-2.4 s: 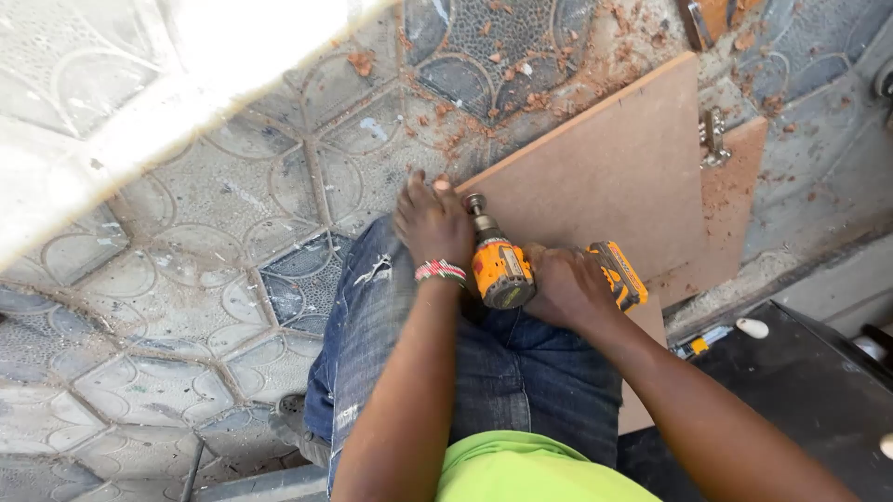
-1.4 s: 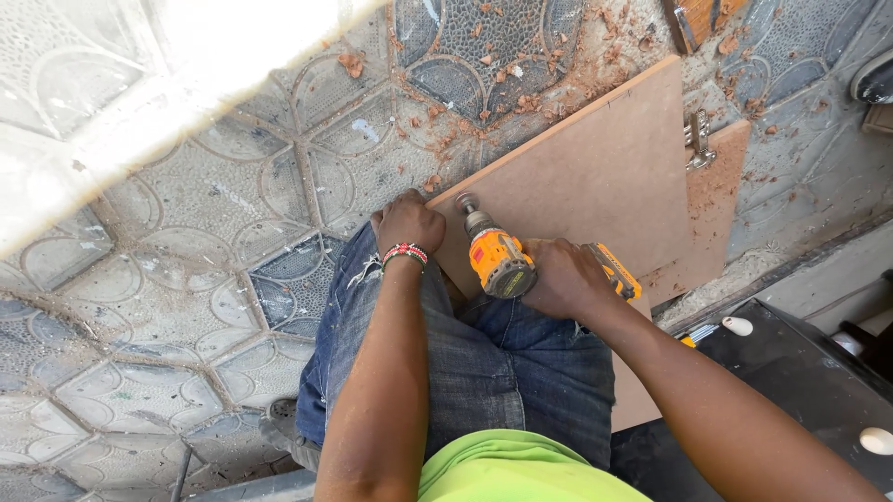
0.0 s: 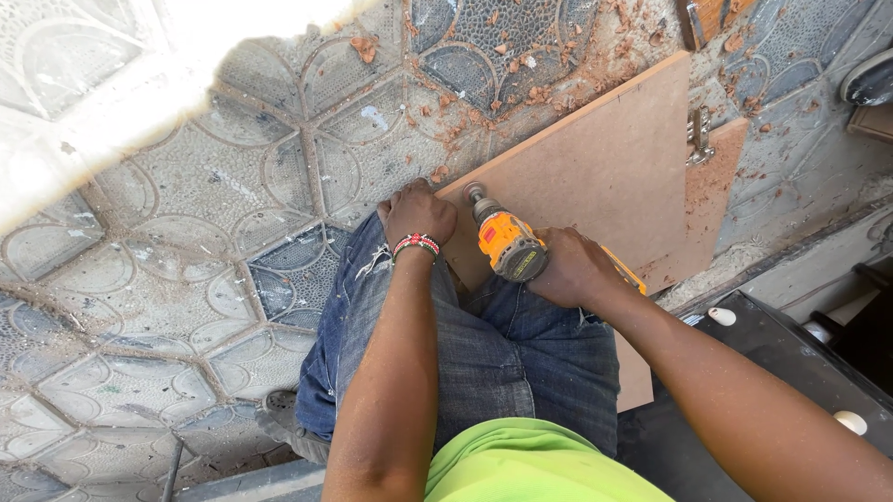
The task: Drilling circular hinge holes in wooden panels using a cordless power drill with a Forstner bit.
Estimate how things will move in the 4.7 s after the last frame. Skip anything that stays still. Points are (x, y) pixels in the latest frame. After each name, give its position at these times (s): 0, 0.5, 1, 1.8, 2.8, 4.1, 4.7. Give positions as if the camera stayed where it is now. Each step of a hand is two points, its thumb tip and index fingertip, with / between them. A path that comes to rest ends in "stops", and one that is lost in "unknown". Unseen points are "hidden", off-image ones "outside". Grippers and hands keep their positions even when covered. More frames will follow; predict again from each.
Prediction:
right hand: (536, 274)/(527, 263) (533, 277)/(527, 259) (519, 290)/(528, 265) (543, 274)/(541, 260) (518, 285)/(527, 260) (545, 279)/(545, 257) (533, 279)/(539, 260)

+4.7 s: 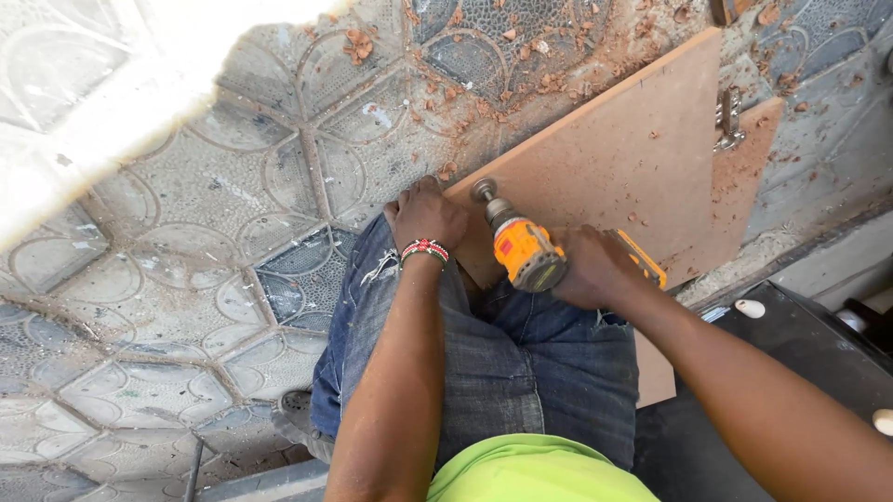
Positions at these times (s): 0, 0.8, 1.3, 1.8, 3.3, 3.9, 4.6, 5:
orange cordless drill with Forstner bit: (540, 255) (542, 249) (535, 257) (564, 260) (587, 269) (578, 262) (570, 260) (558, 249)
left hand: (451, 208)/(438, 196) (457, 205)/(439, 196) (456, 203)/(438, 192) (450, 200)/(438, 191) (491, 184)/(488, 173) (447, 178)/(451, 184) (447, 192)/(452, 186) (451, 193)/(453, 189)
right hand: (549, 282)/(554, 262) (554, 270)/(558, 256) (536, 289)/(552, 267) (566, 272)/(579, 268) (575, 288)/(572, 264) (574, 285)/(568, 239) (582, 281)/(568, 248) (582, 275)/(559, 239)

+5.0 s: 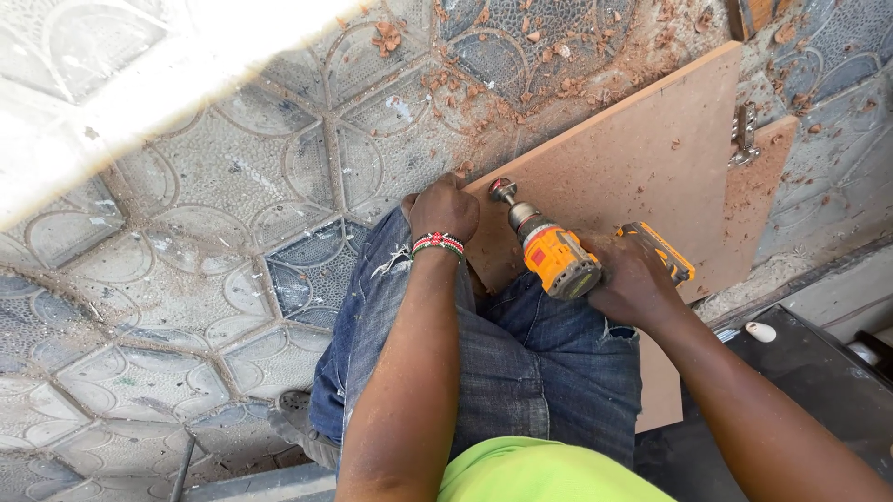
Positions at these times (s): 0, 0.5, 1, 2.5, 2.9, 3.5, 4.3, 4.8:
orange cordless drill with Forstner bit: (569, 258) (565, 260) (571, 249) (557, 259) stops
right hand: (592, 284)/(570, 248) (576, 278)/(569, 257) (575, 266)/(573, 245) (563, 282)/(572, 262) (560, 284)/(568, 266) (570, 286)/(576, 268) (557, 276)/(568, 264) (562, 278)/(568, 265)

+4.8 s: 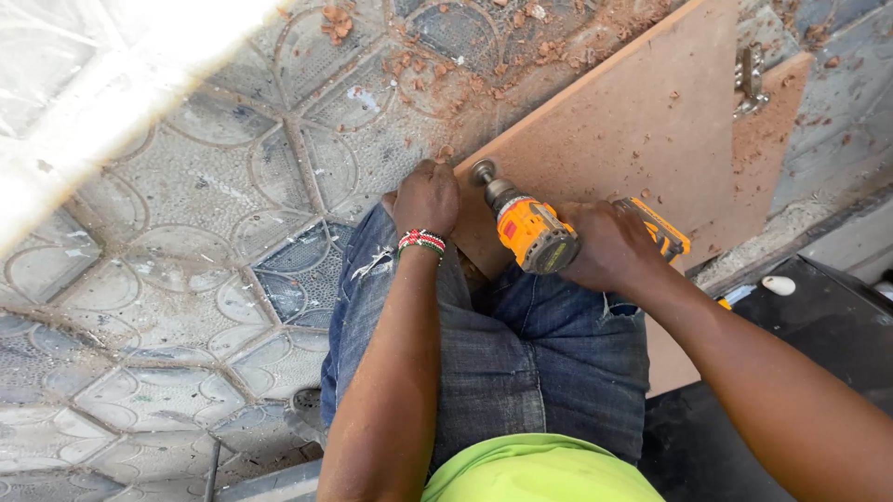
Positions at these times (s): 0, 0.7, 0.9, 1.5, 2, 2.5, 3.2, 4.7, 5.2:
left hand: (444, 169)/(450, 182) (446, 169)/(450, 182) (448, 167)/(449, 180) (448, 167)/(453, 183) (449, 165)/(455, 181) (448, 165)/(454, 178) (444, 163)/(453, 174) (443, 152)/(450, 170) (442, 146)/(447, 167)
right hand: (561, 257)/(567, 240) (547, 267)/(559, 246) (545, 270)/(558, 239) (551, 268)/(558, 242) (555, 267)/(564, 244) (557, 265)/(565, 245) (560, 265)/(569, 243) (560, 256)/(569, 231) (557, 254)/(560, 235)

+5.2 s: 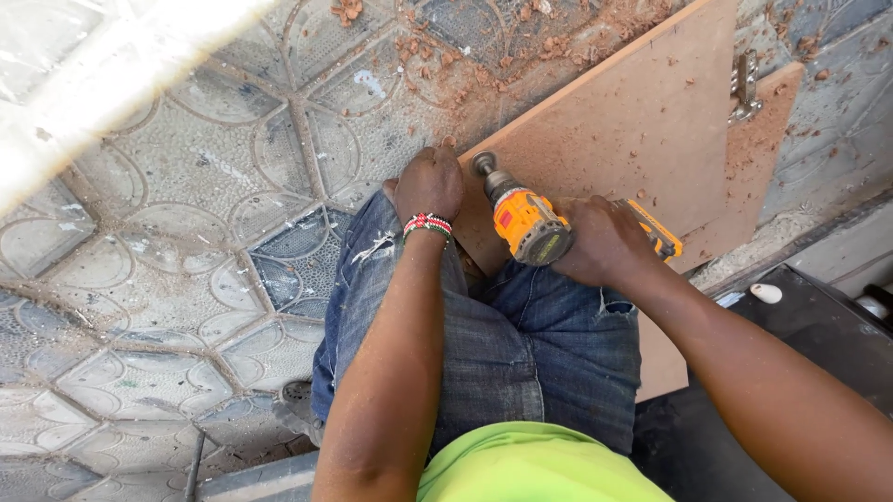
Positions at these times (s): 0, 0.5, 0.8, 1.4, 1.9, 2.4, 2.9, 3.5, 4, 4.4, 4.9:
orange cordless drill with Forstner bit: (544, 227) (544, 226) (546, 229) (548, 227) (547, 226) (543, 226) (578, 262) (564, 280) (603, 276) (669, 232) (659, 288)
brown MDF panel: (614, 132) (614, 130) (614, 130) (621, 132) (623, 129) (617, 128) (611, 131) (592, 152) (592, 152) (603, 140) (608, 96)
left hand: (446, 144)/(450, 165) (447, 145)/(449, 164) (442, 144)/(445, 161) (448, 144)/(451, 168) (446, 145)/(444, 169) (441, 141)/(442, 164) (450, 133)/(452, 135) (554, 201)/(548, 191) (572, 33)/(548, 50) (598, 83)/(552, 73) (593, 24)/(526, 58)
right hand: (558, 253)/(561, 235) (560, 252)/(563, 232) (554, 256)/(561, 233) (554, 253)/(572, 233) (555, 256)/(565, 229) (554, 251)/(562, 229) (584, 291)/(577, 239) (572, 298)/(572, 251) (600, 303)/(615, 246) (645, 267)/(664, 243) (630, 312)/(629, 313)

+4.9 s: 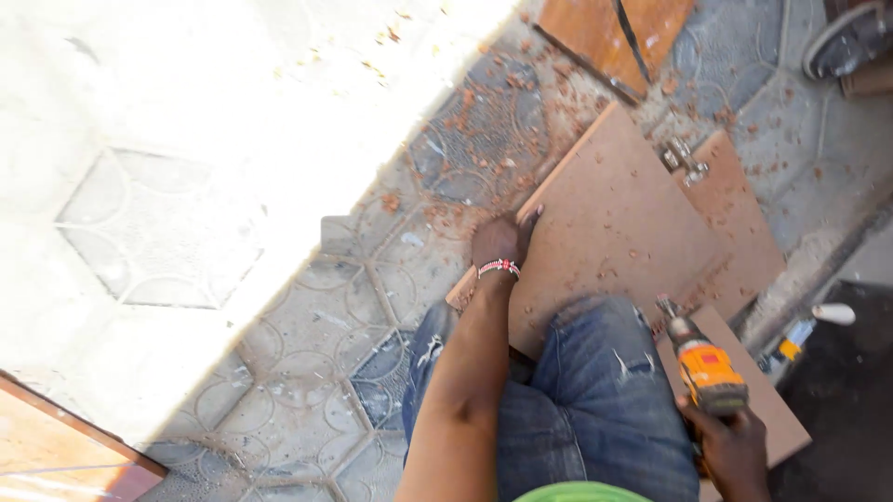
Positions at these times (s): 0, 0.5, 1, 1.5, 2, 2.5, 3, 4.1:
orange cordless drill with Forstner bit: (710, 376) (682, 384) (630, 348) (652, 312) (596, 205) (594, 183) (629, 175) (610, 145)
brown MDF panel: (593, 234) (570, 217) (557, 227) (539, 249) stops
left hand: (537, 209)/(513, 234) (438, 186)/(417, 204) (491, 147)/(424, 113) (474, 157)/(428, 124) (469, 172)/(432, 140) (475, 164)/(436, 136) (566, 138)/(583, 161) (530, 99)/(570, 144)
right hand: (687, 405)/(694, 408) (665, 418)/(672, 409) (612, 391)/(625, 378) (621, 338)/(635, 336) (578, 233)/(587, 259) (558, 201)/(582, 242) (590, 196)/(594, 205) (579, 172)/(587, 192)

